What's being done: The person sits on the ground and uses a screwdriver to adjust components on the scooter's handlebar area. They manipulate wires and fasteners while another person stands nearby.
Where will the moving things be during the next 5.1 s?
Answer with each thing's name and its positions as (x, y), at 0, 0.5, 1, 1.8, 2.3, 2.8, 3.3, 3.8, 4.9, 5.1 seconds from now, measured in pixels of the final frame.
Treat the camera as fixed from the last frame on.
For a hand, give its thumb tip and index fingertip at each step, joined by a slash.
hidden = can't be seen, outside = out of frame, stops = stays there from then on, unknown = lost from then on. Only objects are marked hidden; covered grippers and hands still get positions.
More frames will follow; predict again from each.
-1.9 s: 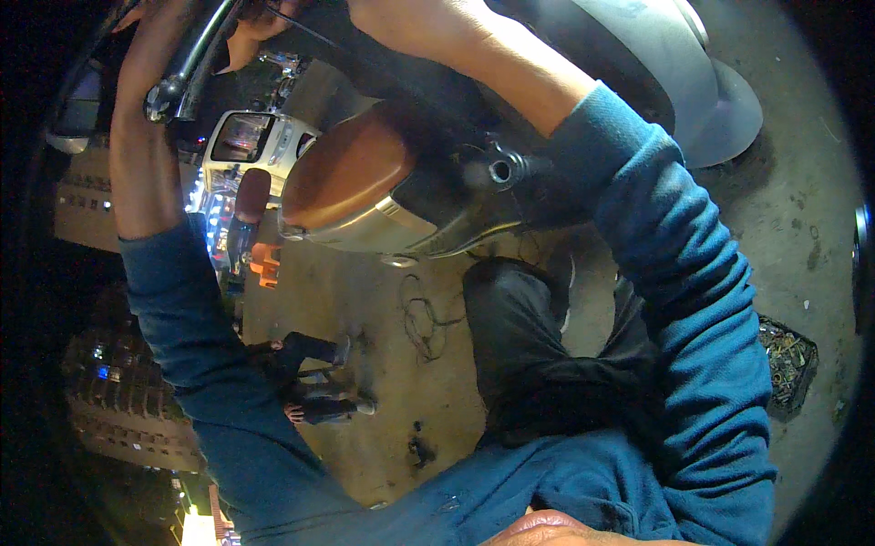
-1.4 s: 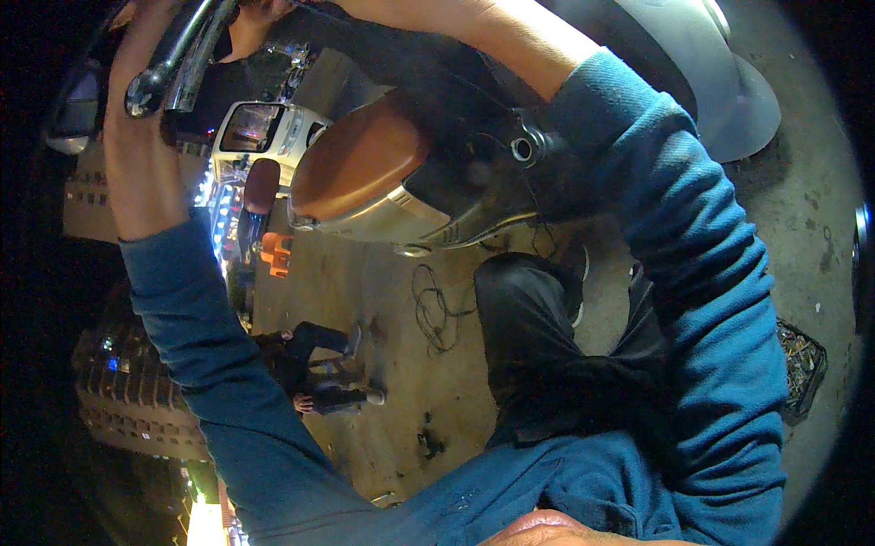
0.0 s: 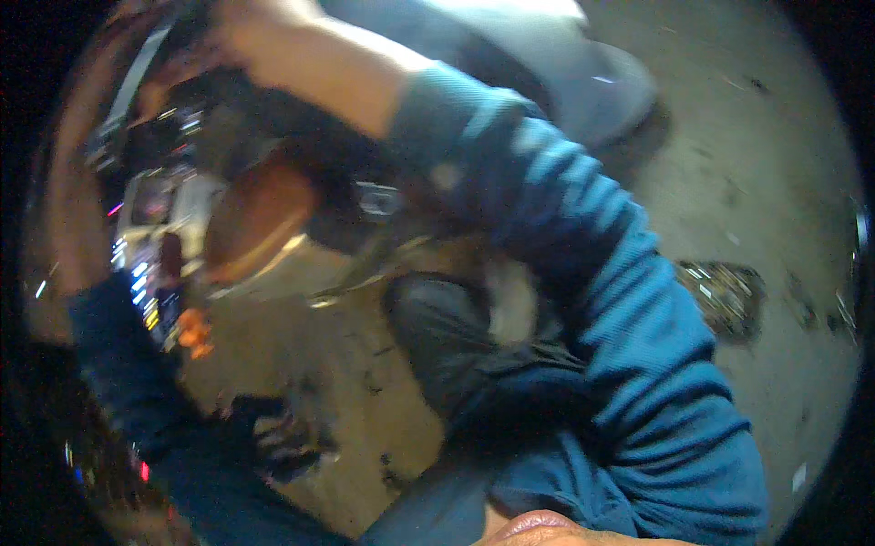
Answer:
right hand: (220, 42)/(229, 42) (725, 170)/(725, 180) (655, 326)/(661, 333) unknown

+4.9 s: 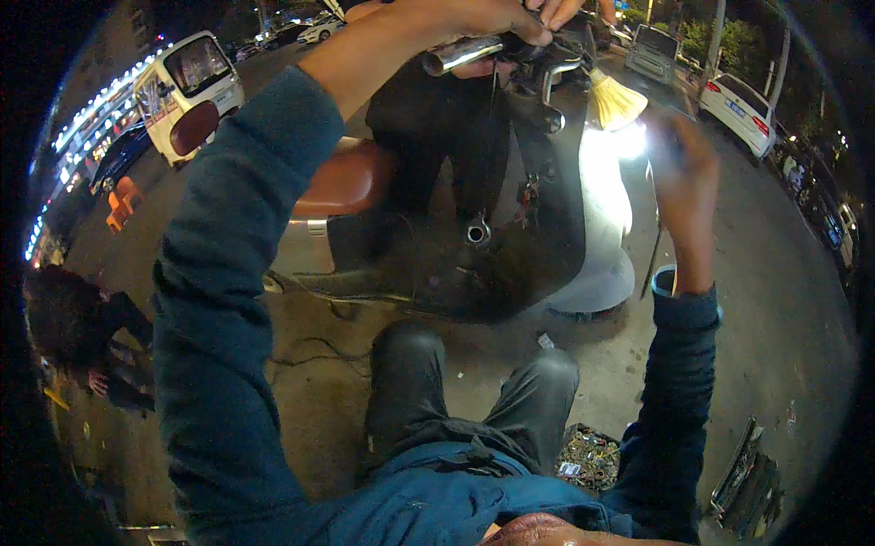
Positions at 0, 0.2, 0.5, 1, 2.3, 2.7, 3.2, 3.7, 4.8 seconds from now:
yellow and black screwdriver: (660, 229) (669, 225) (681, 220) (697, 212) (652, 226) (640, 231) (630, 229) (605, 225) (608, 225)
corded work light bulb: (621, 120) (613, 120) (633, 141) (649, 154) (612, 116) (602, 129) (555, 152) (542, 136) (565, 143)
left hand: (541, 41)/(503, 23) (543, 38)/(507, 18) (542, 32)/(522, 24) (538, 26)/(525, 29) (505, 106)/(505, 100) (490, 106)/(497, 98) (473, 90)/(498, 81) (458, 80)/(460, 67) (436, 53)/(430, 61)
right hand: (645, 136)/(645, 128) (608, 87)/(612, 71) (601, 94)/(610, 81) (656, 134)/(657, 115) (668, 119)/(663, 117) (666, 130)/(656, 113) (670, 137)/(656, 125) (655, 135)/(637, 129) (656, 147)/(639, 161)

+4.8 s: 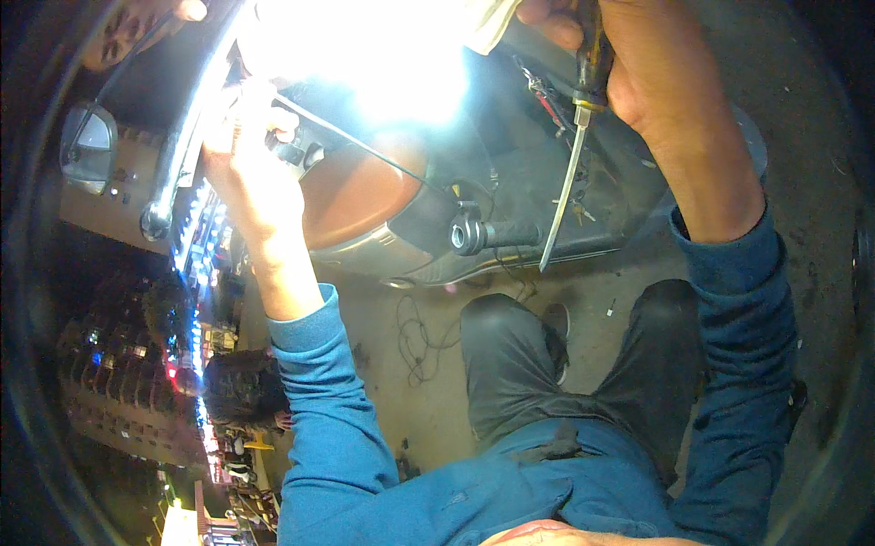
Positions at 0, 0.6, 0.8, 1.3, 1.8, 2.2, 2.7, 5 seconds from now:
yellow and black screwdriver: (584, 116) (590, 122) (592, 124) (593, 124) (597, 105) (594, 106) (591, 100) (571, 95)
corded work light bulb: (417, 48) (407, 43) (414, 39) (420, 49) (423, 45) (425, 46) (426, 39) (440, 38)
left hand: (257, 97)/(274, 95) (274, 117)/(275, 100) (230, 141)/(246, 119) (314, 159)/(311, 136) (196, 109)/(223, 100) (249, 28)/(270, 22) (245, 31)/(265, 18) (213, 32)/(232, 43)

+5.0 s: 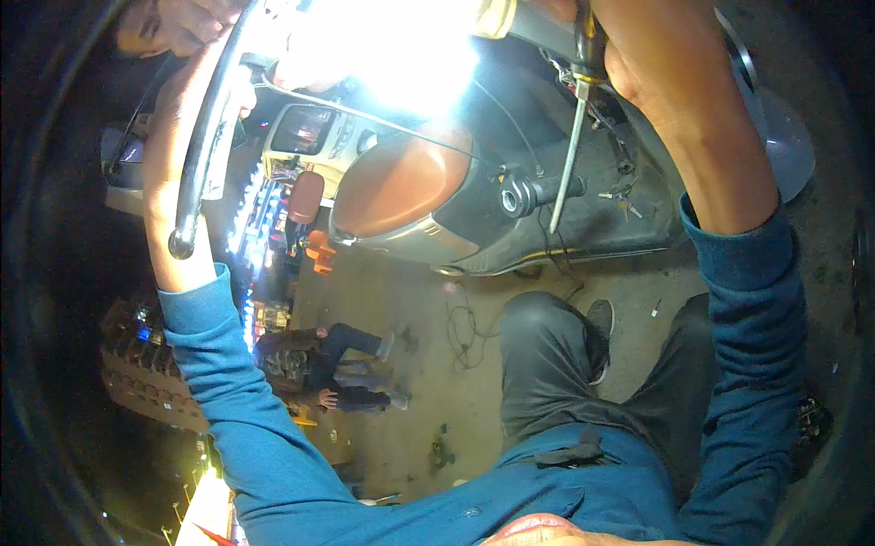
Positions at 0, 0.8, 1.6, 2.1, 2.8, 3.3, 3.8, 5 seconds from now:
yellow and black screwdriver: (584, 89) (543, 79) (569, 83) (561, 100) (570, 109) (577, 119) (576, 122) (579, 107)
corded work light bulb: (421, 38) (392, 9) (416, 14) (408, 22) (423, 32) (441, 67) (443, 70) (436, 45)
left hand: (213, 54)/(239, 59) (212, 49)/(238, 57) (220, 52)/(241, 64) (222, 51)/(238, 64) (218, 58)/(229, 72) (213, 65)/(220, 79) (205, 56)/(218, 73) (237, 47)/(244, 48)

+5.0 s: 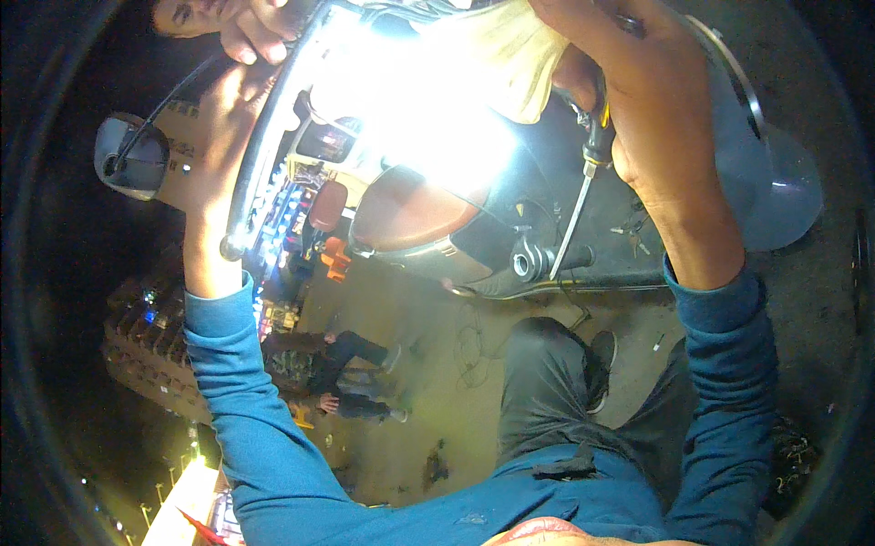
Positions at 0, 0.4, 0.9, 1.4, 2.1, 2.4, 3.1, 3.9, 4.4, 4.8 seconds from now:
yellow and black screwdriver: (591, 167) (607, 138) (738, 33) (775, 27) hidden hidden outside outside outside outside
corded work light bulb: (472, 102) (454, 82) outside (622, 45) (659, 112) stops
left hand: (282, 66)/(287, 65) (303, 76)/(319, 79) (343, 53)/(339, 79) (349, 47)/(353, 71) (356, 44)/(348, 74) (347, 48)/(335, 74) stops
right hand: outside/(541, 11) outside unknown

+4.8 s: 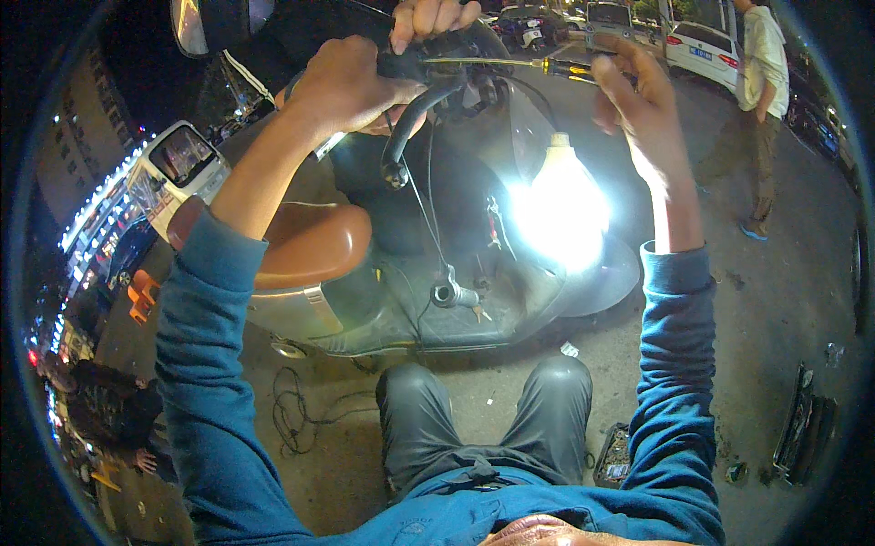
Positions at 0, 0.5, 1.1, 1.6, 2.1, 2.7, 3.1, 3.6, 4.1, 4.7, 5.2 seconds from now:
right hand: (598, 62)/(593, 46) (598, 57)/(598, 37) (600, 63)/(600, 38) (609, 52)/(606, 47) (607, 59)/(606, 39) (605, 46)/(602, 40) (598, 65)/(591, 61) (602, 74)/(592, 73) (608, 53)/(596, 48) (601, 64)/(588, 59) (603, 42)/(603, 50)

